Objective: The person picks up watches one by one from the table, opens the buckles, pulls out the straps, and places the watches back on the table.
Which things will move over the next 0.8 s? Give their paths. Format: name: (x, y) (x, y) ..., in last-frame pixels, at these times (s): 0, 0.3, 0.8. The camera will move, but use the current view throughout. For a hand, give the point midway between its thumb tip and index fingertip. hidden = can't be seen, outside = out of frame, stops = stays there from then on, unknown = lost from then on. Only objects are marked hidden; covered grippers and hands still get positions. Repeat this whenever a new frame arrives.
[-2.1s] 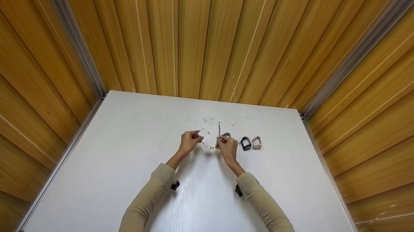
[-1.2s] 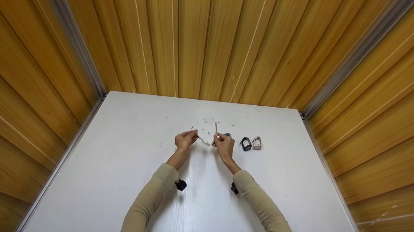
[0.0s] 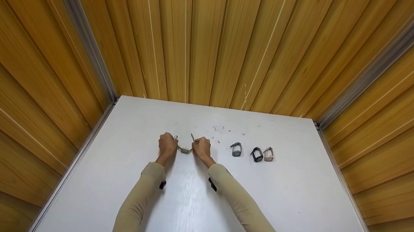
left hand: (178, 143) (179, 143) (193, 140)
right hand: (197, 144) (196, 144) (216, 139)

